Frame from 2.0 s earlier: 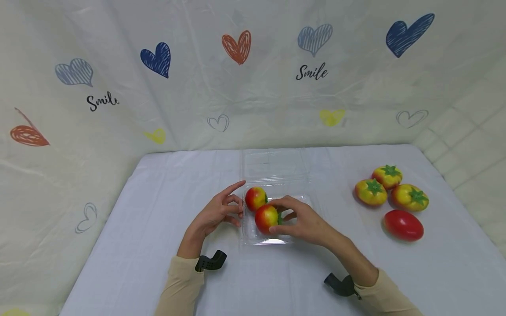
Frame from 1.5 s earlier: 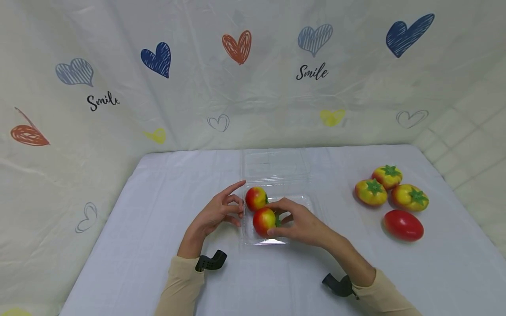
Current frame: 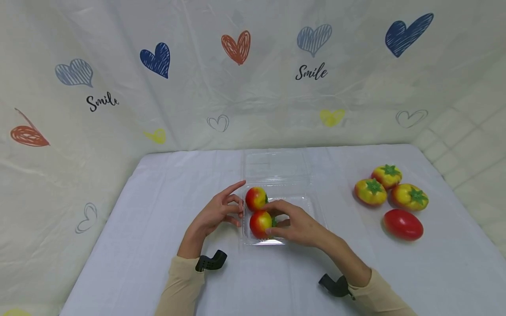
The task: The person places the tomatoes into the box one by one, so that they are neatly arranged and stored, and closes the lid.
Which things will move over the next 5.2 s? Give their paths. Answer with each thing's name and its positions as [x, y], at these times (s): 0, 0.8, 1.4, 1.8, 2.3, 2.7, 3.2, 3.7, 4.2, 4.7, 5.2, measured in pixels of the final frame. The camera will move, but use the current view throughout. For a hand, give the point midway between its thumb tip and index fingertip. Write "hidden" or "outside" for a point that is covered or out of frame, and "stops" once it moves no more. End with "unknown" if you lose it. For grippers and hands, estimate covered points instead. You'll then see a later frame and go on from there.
right hand: [270, 223] [268, 224] [265, 225] [265, 224] [266, 223] [271, 220] [285, 208] [299, 202] [310, 195] [323, 188] [334, 183]

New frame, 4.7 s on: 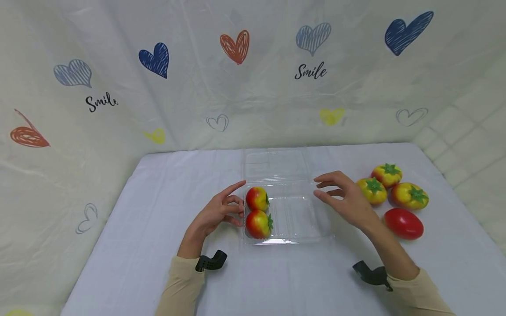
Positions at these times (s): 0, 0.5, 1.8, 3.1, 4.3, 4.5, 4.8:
right hand: [322, 187] [334, 183] [357, 178] [372, 179] [376, 183] [376, 184] [374, 187]

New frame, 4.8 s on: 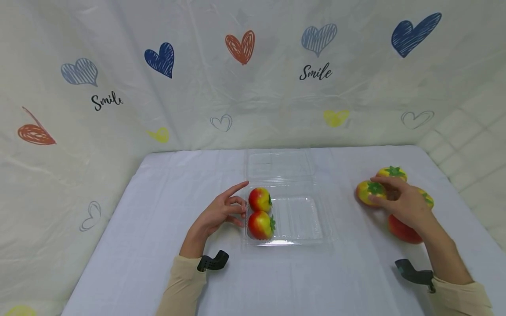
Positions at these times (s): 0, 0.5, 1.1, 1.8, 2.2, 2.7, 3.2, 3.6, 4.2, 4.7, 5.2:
red and yellow tomato with green stem: [372, 193] [369, 194] [369, 188] [367, 185] [364, 184] [355, 186] [344, 186] [337, 186] [332, 186] [328, 186] [323, 186]
right hand: [378, 189] [375, 194] [376, 186] [371, 181] [367, 180] [360, 180] [351, 183] [346, 184] [340, 185] [336, 185] [330, 185]

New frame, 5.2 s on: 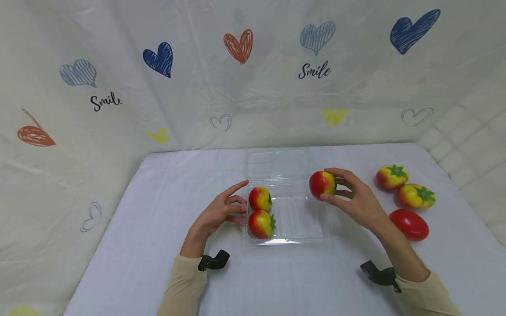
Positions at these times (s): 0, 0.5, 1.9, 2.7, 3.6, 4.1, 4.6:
red and yellow tomato with green stem: [323, 184] [317, 185] [306, 189] [300, 190] [295, 192] [291, 193] [289, 195]
right hand: [330, 184] [324, 185] [313, 189] [308, 190] [302, 191] [298, 194] [295, 195]

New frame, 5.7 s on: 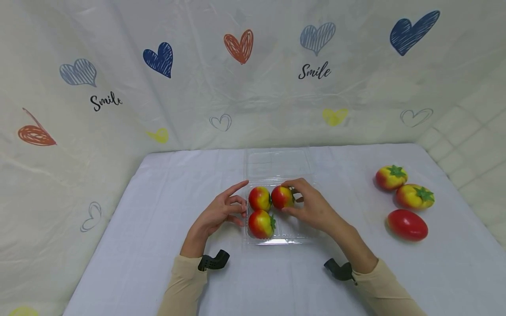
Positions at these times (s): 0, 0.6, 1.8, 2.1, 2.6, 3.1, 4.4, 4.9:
right hand: [289, 200] [288, 200] [290, 198] [293, 196] [303, 192] [311, 188] [336, 183] [343, 184]

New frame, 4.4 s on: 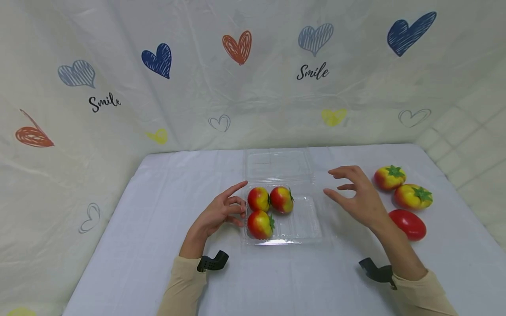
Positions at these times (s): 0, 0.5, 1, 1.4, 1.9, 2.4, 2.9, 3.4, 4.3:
right hand: [334, 183] [342, 184] [350, 185] [353, 186] [359, 187] [368, 190] [381, 191] [393, 195] [411, 197]

